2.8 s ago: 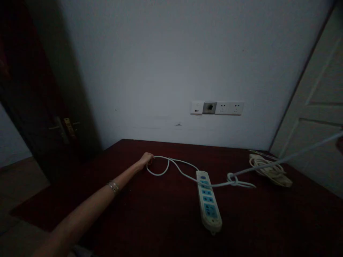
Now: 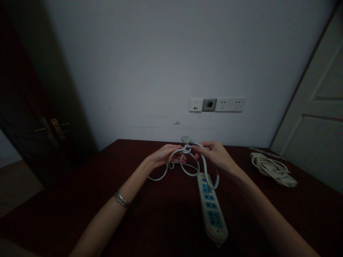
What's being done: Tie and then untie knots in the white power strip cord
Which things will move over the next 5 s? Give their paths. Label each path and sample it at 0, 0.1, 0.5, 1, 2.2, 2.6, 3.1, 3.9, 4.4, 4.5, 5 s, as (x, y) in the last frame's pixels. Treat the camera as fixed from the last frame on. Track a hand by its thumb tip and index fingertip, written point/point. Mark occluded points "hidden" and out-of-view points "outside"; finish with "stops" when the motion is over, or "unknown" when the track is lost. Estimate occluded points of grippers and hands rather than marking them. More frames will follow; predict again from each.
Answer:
white power strip cord: (187, 150) (187, 149) (189, 144) (188, 151) (191, 142) (191, 142) (190, 144) (193, 141) stops
left hand: (182, 147)/(188, 152) (182, 147)/(187, 151) (181, 146)/(187, 145) (189, 159)/(196, 149) (183, 144)/(188, 143) (181, 149)/(184, 152) (177, 144)/(179, 147) (182, 145)/(182, 150) (184, 143)/(184, 151) (182, 143)/(183, 148) (177, 139)/(179, 140)
right hand: (193, 147)/(196, 157) (192, 146)/(197, 156) (197, 141)/(203, 152) (194, 141)/(198, 150) (200, 138)/(202, 148) (200, 140)/(204, 150) (198, 142)/(197, 145) (197, 142)/(196, 143) (197, 143)/(196, 142) (198, 143)/(196, 142) (192, 146)/(193, 136)

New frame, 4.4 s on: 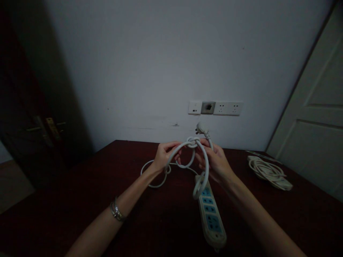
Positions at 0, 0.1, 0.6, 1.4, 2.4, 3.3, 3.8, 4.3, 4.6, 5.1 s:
white power strip cord: (192, 143) (192, 142) (190, 143) (196, 144) (186, 142) (192, 146) (189, 150) (189, 153) (191, 148) (190, 150)
left hand: (183, 146)/(184, 153) (182, 145)/(182, 150) (176, 141)/(178, 142) (183, 147)/(183, 150) (176, 141)/(176, 145) (179, 144)/(181, 147) (183, 149)/(183, 155) (184, 151)/(187, 157) (183, 147)/(187, 152) (177, 150)/(178, 156)
right hand: (197, 145)/(195, 145) (198, 145)/(196, 145) (191, 149)/(193, 139) (201, 145)/(201, 141) (191, 151)/(190, 138) (195, 150)/(192, 140) (191, 154)/(187, 145) (191, 156)/(187, 147) (193, 152)/(191, 143) (192, 153)/(189, 144)

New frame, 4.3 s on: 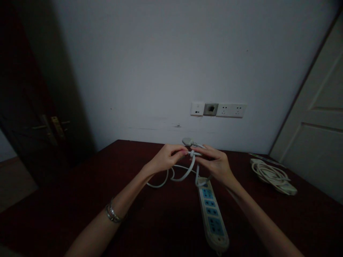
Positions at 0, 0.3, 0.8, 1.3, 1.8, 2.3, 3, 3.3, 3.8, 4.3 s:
white power strip cord: (192, 154) (194, 150) (193, 151) (190, 156) (188, 160) (189, 156) (191, 155) (190, 156) (185, 151) (197, 206)
left hand: (187, 152)/(190, 158) (186, 149)/(190, 154) (180, 151)/(181, 157) (181, 155)/(181, 161) (185, 160)/(185, 166) (185, 155)/(190, 157) (183, 155)/(187, 159) (184, 156)/(189, 161) (178, 147)/(181, 150) (193, 187)/(198, 175)
right hand: (194, 158)/(190, 149) (196, 154)/(194, 144) (195, 155)/(192, 146) (193, 159)/(189, 149) (189, 163)/(185, 152) (192, 159)/(189, 148) (192, 159)/(189, 147) (188, 162)/(187, 145) (233, 131)/(236, 126) (256, 127)/(260, 124)

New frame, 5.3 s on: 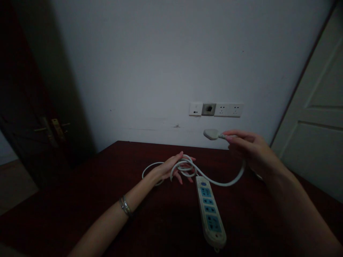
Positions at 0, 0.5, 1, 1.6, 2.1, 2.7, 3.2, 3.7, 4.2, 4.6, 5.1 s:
white power strip cord: (185, 166) (184, 163) (182, 158) (184, 156) (182, 158) (182, 159) (183, 159) (183, 159) (187, 152) (187, 153) (185, 159)
left hand: (183, 153)/(195, 161) (185, 151)/(191, 159) (181, 145)/(186, 151) (184, 145)/(190, 152) (182, 144)/(189, 150) (181, 145)/(188, 149) (184, 146)/(191, 151) (184, 147)/(191, 149) (185, 154)/(183, 147) (186, 155)/(182, 149) (184, 163)/(180, 155)
right hand: (225, 139)/(223, 136) (204, 143)/(204, 144) (188, 151)/(189, 150) (183, 157)/(189, 150) (199, 144)/(198, 139) (193, 162)/(191, 161) (190, 165)/(192, 163) (189, 162)/(188, 158) (192, 157)/(194, 153) (192, 158)/(194, 154) (191, 163)/(192, 160)

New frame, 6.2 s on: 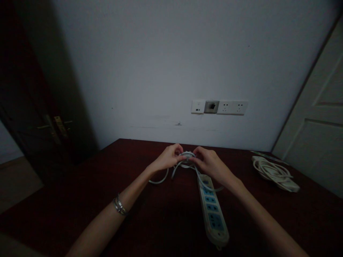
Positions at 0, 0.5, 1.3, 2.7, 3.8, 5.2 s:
white power strip cord: (187, 158) (186, 159) (186, 162) (183, 160) (177, 169) (168, 173)
left hand: (187, 158)/(183, 154) (186, 158)/(182, 156) (188, 163)/(184, 157) (186, 151)/(185, 160) (156, 135)/(160, 137) (138, 136)/(142, 136)
right hand: (191, 158)/(193, 158) (191, 159)/(192, 159) (190, 158)/(193, 160) (187, 159)/(190, 160) (179, 164)/(182, 165) (168, 171)/(172, 171)

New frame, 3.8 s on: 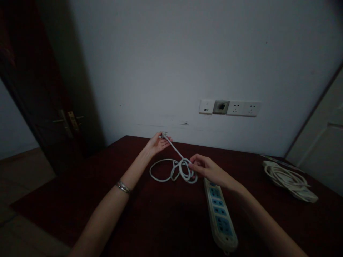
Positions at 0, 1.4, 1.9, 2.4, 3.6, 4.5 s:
white power strip cord: (184, 168) (175, 172) (177, 171) (178, 164) (187, 166) (188, 157)
left hand: (163, 134)/(167, 135) (145, 134)/(148, 134) (126, 137)/(129, 137) (128, 139)/(126, 138) (151, 123)/(154, 117) (191, 149)/(198, 154)
right hand: (188, 164)/(190, 165) (176, 170)/(180, 170) (188, 161)/(191, 158) (197, 159)/(200, 151) (204, 157)/(203, 146) (210, 152)/(212, 144)

